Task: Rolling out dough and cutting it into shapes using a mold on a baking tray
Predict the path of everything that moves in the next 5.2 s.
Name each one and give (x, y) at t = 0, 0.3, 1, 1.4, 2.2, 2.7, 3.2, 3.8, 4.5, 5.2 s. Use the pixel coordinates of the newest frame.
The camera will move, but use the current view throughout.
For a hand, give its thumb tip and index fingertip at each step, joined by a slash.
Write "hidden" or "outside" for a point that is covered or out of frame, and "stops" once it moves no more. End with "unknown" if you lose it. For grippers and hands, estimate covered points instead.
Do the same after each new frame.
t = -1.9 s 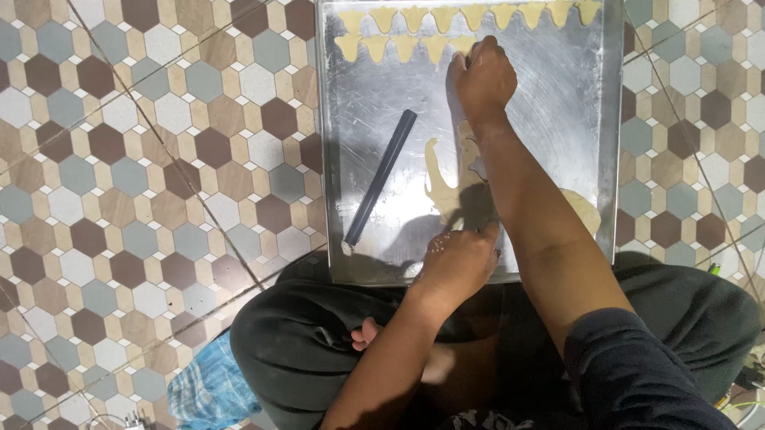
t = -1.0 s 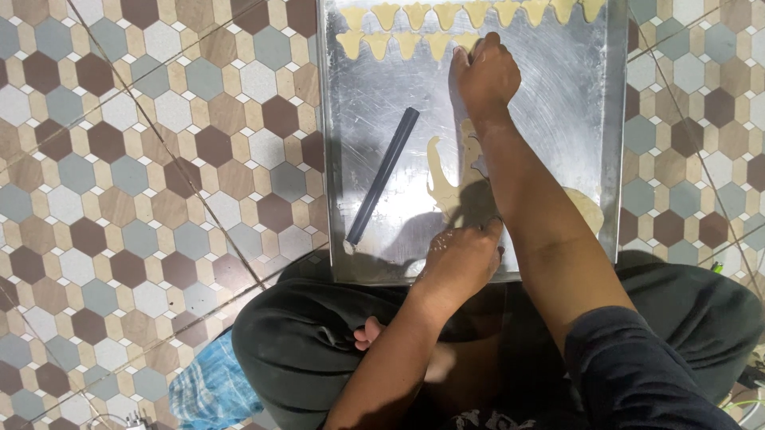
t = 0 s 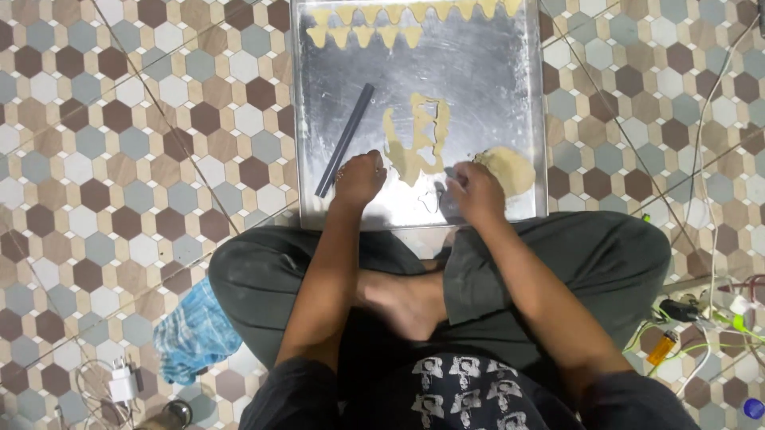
leftover dough scrap: (416, 141) (416, 141) (424, 136) (422, 132) (424, 132) (422, 134) (423, 133) (423, 131) (424, 128) (418, 120)
bell-shaped dough cutout: hidden hidden hidden hidden (414, 169) (414, 171) (416, 171) (414, 170) (419, 165) (434, 137)
left hand: (382, 173)/(378, 172) (394, 187)/(388, 184) (420, 180)/(408, 175) (410, 165)/(406, 165) (399, 146)/(399, 149) (391, 144)/(393, 144) (384, 150)/(382, 151) (383, 142)/(382, 144) (407, 139)/(407, 145) (398, 144)/(392, 140)
right hand: (446, 185)/(455, 175) (428, 174)/(440, 169) (429, 156)/(428, 160) (432, 157)/(425, 155) (421, 174)/(424, 159) (417, 181)/(423, 164) (420, 174)/(425, 167) (422, 171)/(421, 168) (427, 161)/(427, 158) (437, 140)/(439, 140)

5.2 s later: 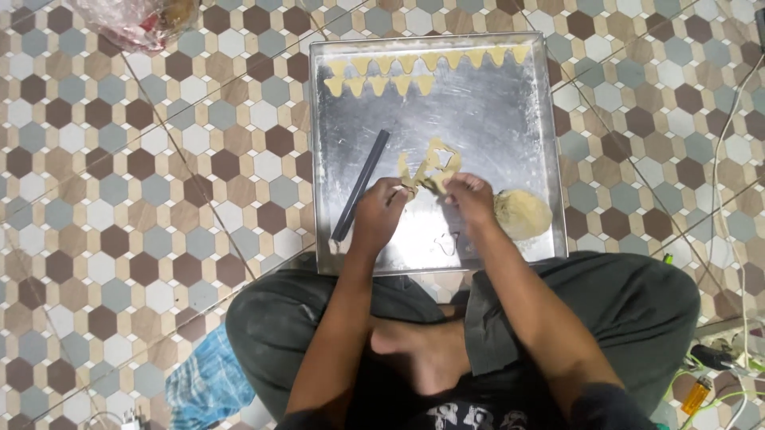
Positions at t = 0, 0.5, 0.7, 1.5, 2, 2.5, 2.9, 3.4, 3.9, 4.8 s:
leftover dough scrap: (428, 167) (423, 166) (420, 159) (421, 157) (420, 156) (421, 155) (422, 154) (420, 173) (434, 181) (437, 246)
bell-shaped dough cutout: (443, 179) (455, 97) (455, 97) (455, 88) (451, 85) (448, 81) (447, 79) (447, 85) stops
left hand: (408, 190)/(402, 184) (392, 200)/(390, 191) (395, 193)/(395, 183) (408, 186)/(409, 181) (407, 186)/(408, 181) (408, 186)/(408, 179) (408, 184)/(408, 177) (388, 185)/(392, 180) (366, 204)/(364, 195) (401, 213)/(442, 226)
right hand: (447, 182)/(448, 182) (472, 102)/(481, 100) (456, 110)/(464, 106) (456, 92)/(467, 95) (454, 93)/(464, 94) (453, 90)/(464, 91) (457, 83)/(468, 89) (395, 194)/(428, 165) (432, 184)/(432, 163) (424, 234)/(430, 242)

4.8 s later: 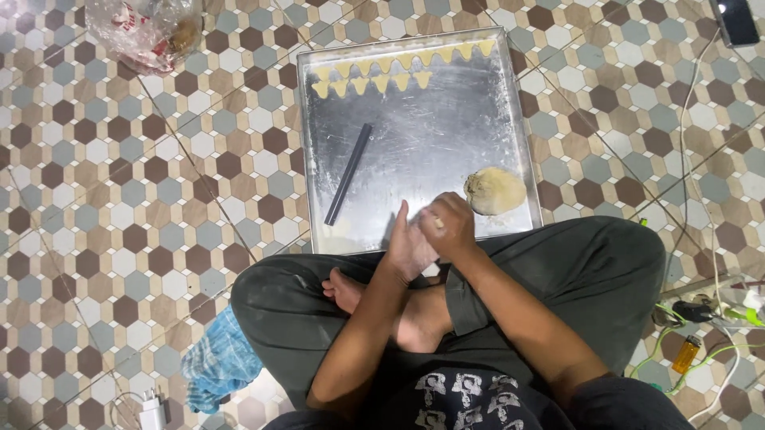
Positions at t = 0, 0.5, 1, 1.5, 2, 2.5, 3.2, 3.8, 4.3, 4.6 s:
leftover dough scrap: (435, 222) (414, 214) (393, 215) (387, 209) (418, 221) (422, 215) hidden hidden hidden hidden
left hand: (401, 198)/(440, 207) (398, 198)/(422, 202) (376, 187)/(381, 208) (371, 192)/(385, 202) (413, 205)/(422, 207) (411, 191)/(416, 209) (414, 201)/(422, 188) (404, 193)/(434, 201) (427, 193)/(436, 199) (419, 193)/(421, 190)
right hand: (421, 208)/(428, 217) (405, 226)/(412, 194) (413, 206)/(419, 179) (465, 183)/(461, 171) (404, 214)/(420, 205) (410, 204)/(431, 218) (403, 220)/(413, 193) (407, 206)/(429, 213) (430, 195)/(434, 166) (414, 207)/(415, 182)

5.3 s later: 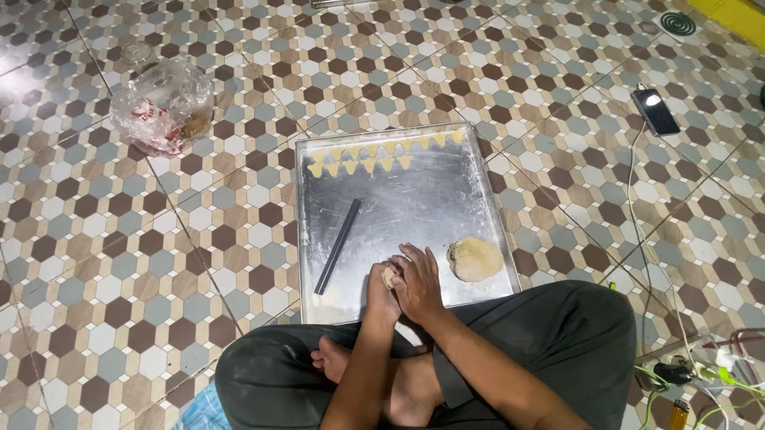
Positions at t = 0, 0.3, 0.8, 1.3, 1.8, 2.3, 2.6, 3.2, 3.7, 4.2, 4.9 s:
leftover dough scrap: (388, 277) (392, 285) (376, 279) (381, 277) hidden hidden hidden hidden (369, 251) (381, 256) hidden
left hand: (385, 264)/(389, 271) (380, 257)/(383, 278) (355, 260)/(370, 273) (375, 260)/(376, 260) (396, 263)/(408, 271) (400, 257)/(411, 266) (395, 251)/(404, 260) (384, 238)/(386, 259) (382, 251)/(373, 247) (380, 264)/(378, 254) (396, 241)/(389, 251)
right hand: (391, 277)/(392, 255) (407, 261)/(407, 250) (399, 292)/(406, 277) (417, 273)/(415, 271) (391, 284)/(393, 267) (390, 280)/(408, 293) (398, 269)/(397, 256) (440, 242)/(438, 232) (445, 242)/(439, 237) (440, 244)/(438, 239) (427, 229)/(425, 227)

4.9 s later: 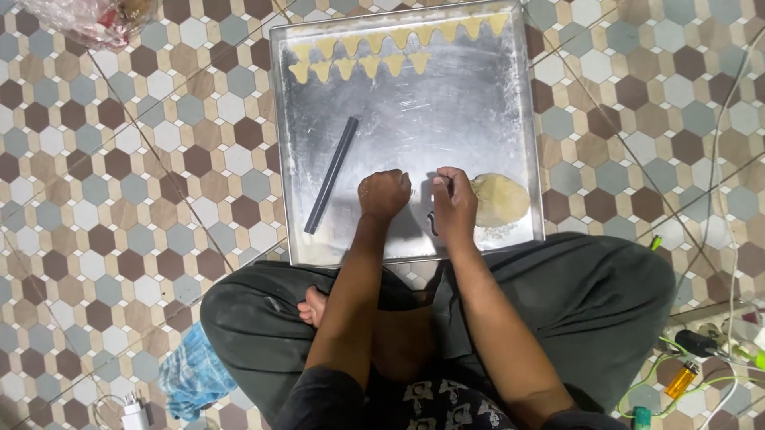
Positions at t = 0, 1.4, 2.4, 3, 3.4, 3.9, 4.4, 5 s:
dark gray rolling pin: (331, 176) (367, 183) (386, 204) (383, 194) (382, 192) (386, 214) (380, 219) (385, 213)
metal cookie cutter: (434, 222) (496, 197) (492, 218) stops
leftover dough scrap: hidden (384, 194) (391, 206) (387, 206) (390, 206) (393, 217) (385, 216) (392, 226)
left hand: (403, 178)/(395, 189) (361, 207)/(353, 201) (377, 187)/(361, 166) (374, 174)/(364, 151) (376, 193)/(361, 170) (365, 227)/(358, 207) (386, 229)/(359, 205) (375, 196)/(362, 170)
right hand: (441, 178)/(439, 173) (502, 198)/(512, 189) (410, 179)/(413, 147) (404, 171)/(406, 135) (400, 186)/(410, 177) (414, 222)/(412, 204) (389, 210)/(394, 175) (397, 194)/(400, 158)

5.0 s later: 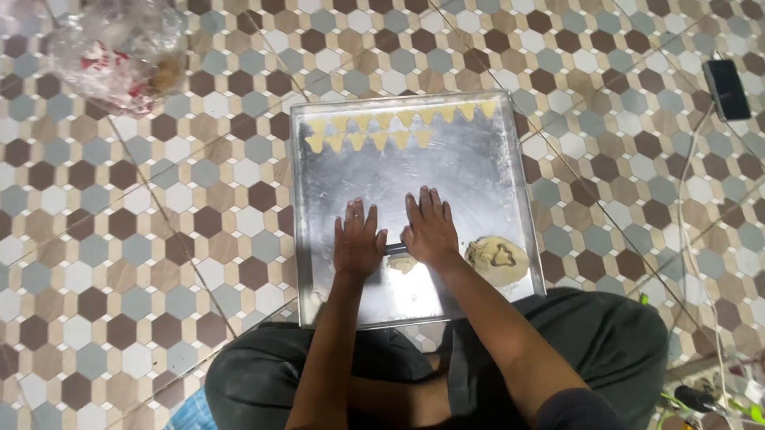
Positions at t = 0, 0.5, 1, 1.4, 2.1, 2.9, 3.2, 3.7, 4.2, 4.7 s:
dark gray rolling pin: (393, 248) (385, 251) (399, 234) (395, 245) (395, 247) (400, 238) (400, 234) (404, 257) stops
left hand: (385, 232)/(373, 207) (382, 252)/(377, 231) (399, 280)/(380, 269) (377, 264)/(379, 244) (383, 245)/(372, 227) (384, 221)/(376, 203) (381, 244)/(377, 232) (387, 264)/(378, 255) (390, 233)/(382, 212) (388, 225)/(379, 203)
right hand: (407, 230)/(410, 197) (396, 249)/(401, 225) (423, 263)/(429, 253) (426, 267)/(426, 253) (413, 239)/(423, 212) (417, 222)/(421, 189) (416, 229)/(428, 222) (427, 242)/(430, 230) (422, 234)/(426, 202) (418, 225)/(424, 194)

